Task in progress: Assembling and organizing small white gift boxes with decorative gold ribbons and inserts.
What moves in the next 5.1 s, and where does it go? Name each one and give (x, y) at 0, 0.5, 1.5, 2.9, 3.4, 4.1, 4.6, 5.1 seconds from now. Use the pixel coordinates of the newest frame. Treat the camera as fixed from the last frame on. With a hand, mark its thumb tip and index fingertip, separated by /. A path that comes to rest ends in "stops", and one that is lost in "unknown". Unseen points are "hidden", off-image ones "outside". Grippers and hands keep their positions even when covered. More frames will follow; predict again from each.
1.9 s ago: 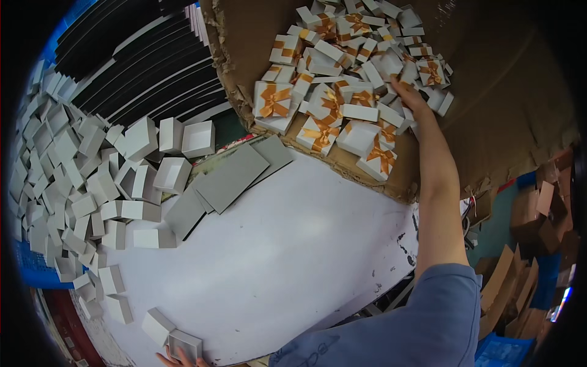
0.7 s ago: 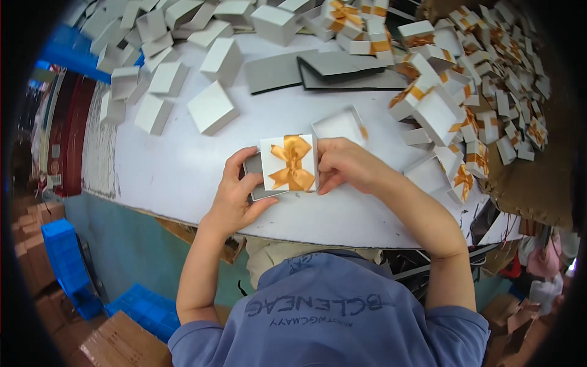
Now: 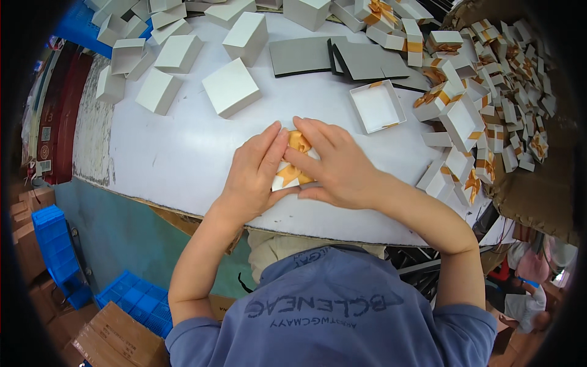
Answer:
white lid with gold bow: (292, 161) (136, 177) stops
white lid with gold bow: (377, 106) (377, 106) (349, 122) (172, 177) stops
white lid with gold bow: hidden hidden hidden hidden hidden (311, 163) (165, 164) (165, 164)
white box base: (231, 87) (240, 86) (266, 175) hidden hidden hidden hidden hidden
white box base: (159, 91) (159, 91) (159, 91) (256, 136) (276, 160) hidden hidden hidden
white box base: (245, 38) (245, 38) (245, 38) (245, 38) (245, 38) (245, 38) (257, 17) (329, 170)
grey foam insert: hidden (350, 54) (266, 175) hidden hidden hidden hidden hidden
grey foam insert: hidden hidden hidden (286, 122) (275, 159) hidden hidden hidden
grey foam insert: hidden hidden hidden hidden hidden hidden (403, 48) (321, 171)
left hand: (293, 190)/(283, 130) (252, 117)/(236, 58) (270, 207)/(280, 177) (257, 161)/(234, 98) (272, 191)/(291, 167) (289, 188)/(300, 130) (256, 28)/(247, 31) (313, 208)/(341, 179)
right hand: (304, 193)/(286, 150) (367, 77)/(358, 59) (342, 145)/(347, 127) (313, 142)/(298, 128) (440, 143)/(451, 130) (327, 128)/(327, 115) (401, 70)/(406, 67) (377, 162)/(380, 137)

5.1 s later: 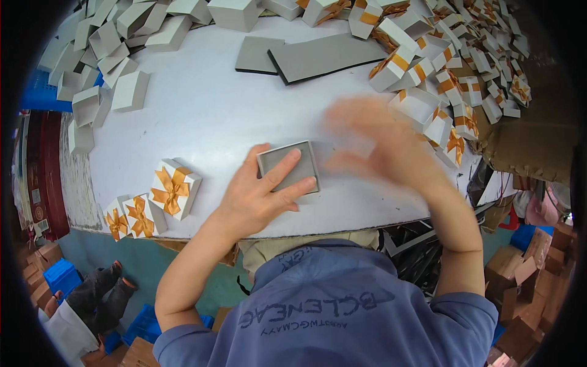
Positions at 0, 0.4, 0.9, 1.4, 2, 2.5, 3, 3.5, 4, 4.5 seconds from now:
white lid with gold bow: hidden (324, 127) (251, 156) (138, 235) stops
white lid with gold bow: hidden hidden hidden hidden hidden (302, 129) (282, 153) (281, 157) (161, 208) (161, 208)
white box base: (130, 91) (130, 91) (130, 91) (136, 84) (283, 164) (282, 162) hidden hidden hidden hidden
white box base: (80, 138) (80, 138) (80, 138) (80, 138) (80, 138) (80, 138) (80, 138) (80, 138) (80, 138) (120, 97)
grey foam insert: hidden hidden hidden (291, 69) (292, 156) (285, 162) hidden hidden hidden hidden
grey foam insert: (258, 55) (258, 55) (258, 55) (258, 55) (258, 55) (258, 55) (258, 55) (258, 55) (258, 87) (269, 96)
left hand: (291, 207)/(307, 173) (292, 190)/(290, 145) (254, 189)/(240, 129) (152, 83)/(127, 64) (291, 188)/(281, 131) (284, 188)/(279, 137) (287, 176)/(287, 115) (285, 180)/(279, 116) (144, 185)/(112, 154) (134, 109)/(130, 105)
right hand: (341, 148)/(338, 121) (341, 149)/(339, 100) (316, 133)/(299, 99) (317, 79)/(299, 61) (322, 175)/(301, 166) (320, 103)/(311, 87) (299, 155)/(294, 114) (305, 176)/(283, 123) (263, 125)/(248, 93) (287, 112)/(280, 97)

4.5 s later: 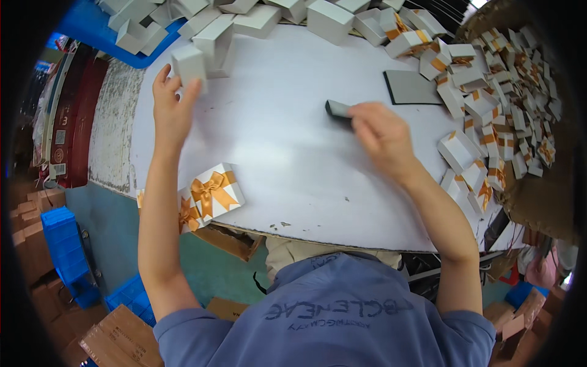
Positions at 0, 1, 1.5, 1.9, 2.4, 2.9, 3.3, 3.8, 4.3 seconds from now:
white lid with gold bow: hidden (365, 160) (316, 180) (252, 155) stops
white lid with gold bow: hidden hidden hidden hidden hidden (396, 108) (365, 165) (255, 164) (255, 164)
white box base: (189, 68) (357, 190) hidden hidden hidden hidden hidden hidden hidden
white box base: hidden (252, 57) (252, 57) (251, 54) (348, 172) (338, 165) hidden hidden hidden
white box base: hidden (261, 82) (261, 82) (261, 82) (261, 82) (261, 82) (261, 82) (328, 93) (318, 133)
grey foam insert: (341, 112) (356, 192) hidden hidden hidden hidden hidden hidden hidden
grey foam insert: hidden (398, 87) (398, 87) (382, 99) (362, 162) (340, 165) hidden hidden hidden
grey foam insert: hidden (429, 92) (429, 92) (429, 92) (429, 92) (429, 92) (429, 92) (387, 87) (318, 133)
left hand: (199, 85)/(194, 80) (346, 206)/(349, 146) (303, 207)/(303, 149) (257, 51)/(236, 42) (350, 195)/(356, 142) (333, 192)/(336, 142) (331, 192)/(340, 136) (314, 116)/(301, 70) (304, 165)/(328, 135)
right hand: (356, 131)/(354, 116) (375, 143)/(367, 135) (377, 136)/(375, 106) (392, 116)/(378, 99) (364, 174)/(363, 167) (382, 118)/(396, 80) (361, 181)/(358, 142) (402, 108)/(400, 102) (399, 43)/(433, 33)

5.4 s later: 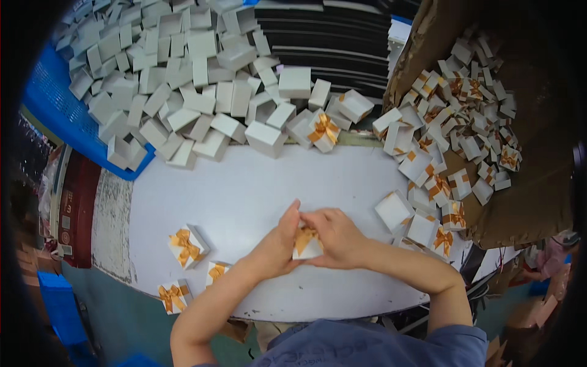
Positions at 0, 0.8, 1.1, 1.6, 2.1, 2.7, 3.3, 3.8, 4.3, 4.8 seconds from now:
white lid with gold bow: (174, 296) (165, 309) hidden hidden hidden hidden hidden hidden hidden hidden
white lid with gold bow: (187, 246) (202, 269) hidden hidden hidden hidden hidden hidden hidden hidden
white lid with gold bow: hidden hidden hidden hidden hidden hidden (392, 218) (321, 268) (296, 285) (209, 310)
white lid with gold bow: (323, 130) (323, 130) (323, 130) (318, 127) (310, 162) stops
white box base: hidden hidden hidden hidden (264, 177) (270, 196) (322, 286) (316, 287) hidden hidden
white box base: hidden hidden hidden hidden hidden hidden (265, 207) (265, 207) (265, 207) (290, 237)
white box base: hidden hidden hidden hidden (202, 178) (209, 218) stops
stack of grey foam inserts: hidden outside (323, 20) (343, 112) (352, 164) (348, 173) stops
grey foam insert: hidden hidden hidden hidden hidden (384, 162) (327, 282) (316, 288) hidden hidden
left hand: (306, 258)/(295, 204) (218, 287)/(181, 262) (186, 312)/(148, 307) (309, 130)/(299, 95) (239, 175)/(249, 162) (265, 215)/(262, 210) (331, 304)/(328, 277) (313, 302)/(304, 257) (287, 303)/(288, 264) (294, 255)/(277, 218)
right hand: (306, 263)/(300, 217) outside outside (366, 136)/(365, 94) (366, 176)/(366, 155) (394, 183)/(395, 169) (335, 300)/(330, 296) (327, 249)/(323, 240) (323, 251)/(317, 230) (322, 246)/(315, 242)

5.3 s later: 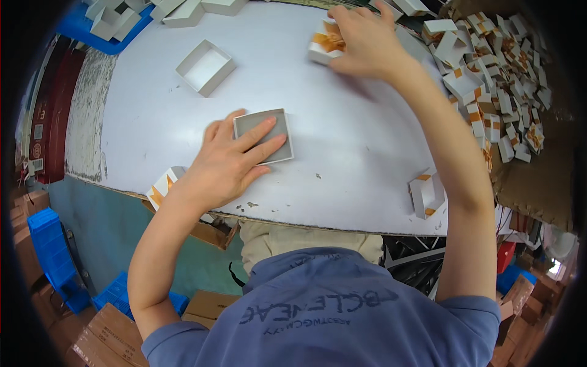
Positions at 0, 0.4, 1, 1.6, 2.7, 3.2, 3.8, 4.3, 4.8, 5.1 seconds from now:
white lid with gold bow: (328, 43) (298, 138) (205, 144) (205, 144) (205, 144) hidden hidden hidden hidden hidden
white lid with gold bow: (427, 194) (427, 194) (427, 194) (429, 187) (339, 148) (185, 98) stops
white lid with gold bow: hidden hidden hidden hidden hidden hidden hidden hidden (474, 78) (390, 114)
white box base: (205, 67) (205, 67) (203, 67) (294, 128) hidden hidden hidden hidden hidden hidden
white box base: hidden hidden hidden hidden outside outside (335, 52) (371, 109) (326, 147) (356, 142)
grey foam insert: hidden hidden (399, 35) (287, 128) hidden hidden hidden hidden hidden hidden
grey foam insert: hidden hidden hidden hidden hidden hidden (380, 45) (420, 99) (316, 150) (345, 148)
left hand: (254, 168)/(276, 131) (288, 166)/(294, 99) (216, 92)/(192, 48) (275, 157)/(306, 131) (326, 178)/(349, 119) (267, 67)/(252, 4) (324, 90)/(300, 38) (344, 142)/(347, 76) (307, 175)/(334, 159) (331, 167)/(341, 111)
right hand: (337, 50)/(335, 20) (301, 166)/(283, 127) (403, 49)/(406, 44) (409, 226)/(417, 212) (340, 160)/(356, 116) (355, 69)/(368, 37) (389, 57)/(389, 43) (428, 127)/(436, 108) (447, 106)/(448, 96) (375, 104)/(370, 99)

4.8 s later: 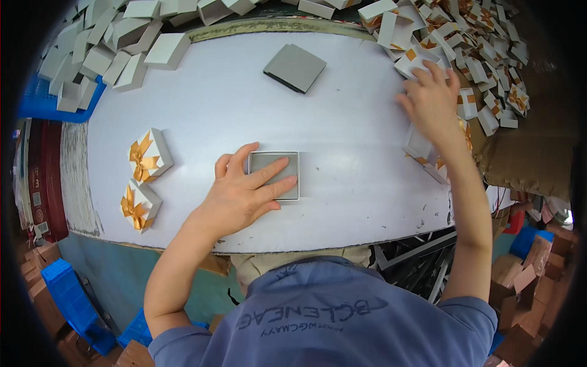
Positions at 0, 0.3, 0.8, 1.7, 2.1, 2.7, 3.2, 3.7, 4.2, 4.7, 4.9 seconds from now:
white lid with gold bow: (420, 62) (308, 140) (285, 157) (147, 188) stops
white lid with gold bow: hidden hidden hidden hidden hidden (293, 130) (248, 148) (165, 145) stops
white lid with gold bow: hidden hidden hidden hidden hidden (384, 53) (384, 53) (384, 53) (384, 53) (386, 71) (307, 102)
white box base: (274, 176) (292, 171) hidden hidden hidden hidden hidden hidden hidden hidden hidden
white box base: (168, 50) (168, 50) (168, 50) (180, 54) (284, 154) (276, 162) hidden hidden hidden hidden hidden
white box base: hidden hidden hidden hidden (128, 72) (128, 72) (128, 72) (134, 69) (273, 132) (261, 147) (281, 145)
grey foam insert: (274, 176) (294, 173) hidden hidden hidden hidden hidden hidden hidden hidden hidden
grey foam insert: hidden hidden hidden (302, 66) (289, 145) (278, 166) hidden hidden hidden hidden hidden
grey foam insert: hidden hidden hidden hidden (290, 75) (290, 75) (290, 75) (282, 100) (301, 113) (265, 150) (284, 149)
left hand: (271, 201)/(291, 182) (288, 192)/(279, 139) (286, 186)/(283, 123) (171, 71)/(198, 32) (288, 183)/(276, 121) (275, 188)/(260, 126) (250, 182)/(234, 125) (133, 87)/(142, 48) (271, 161)/(255, 103) (266, 186)/(278, 148) (283, 178)/(259, 106)
right hand: (411, 97)/(409, 86) (319, 120)/(316, 115) (301, 177)/(299, 122) (304, 83)/(298, 70) (290, 176)/(290, 170) (303, 114)/(298, 102) (291, 121)/(284, 96) (286, 132)/(276, 99) (326, 124)/(319, 113) (386, 85)/(386, 70) (307, 84)/(298, 79)

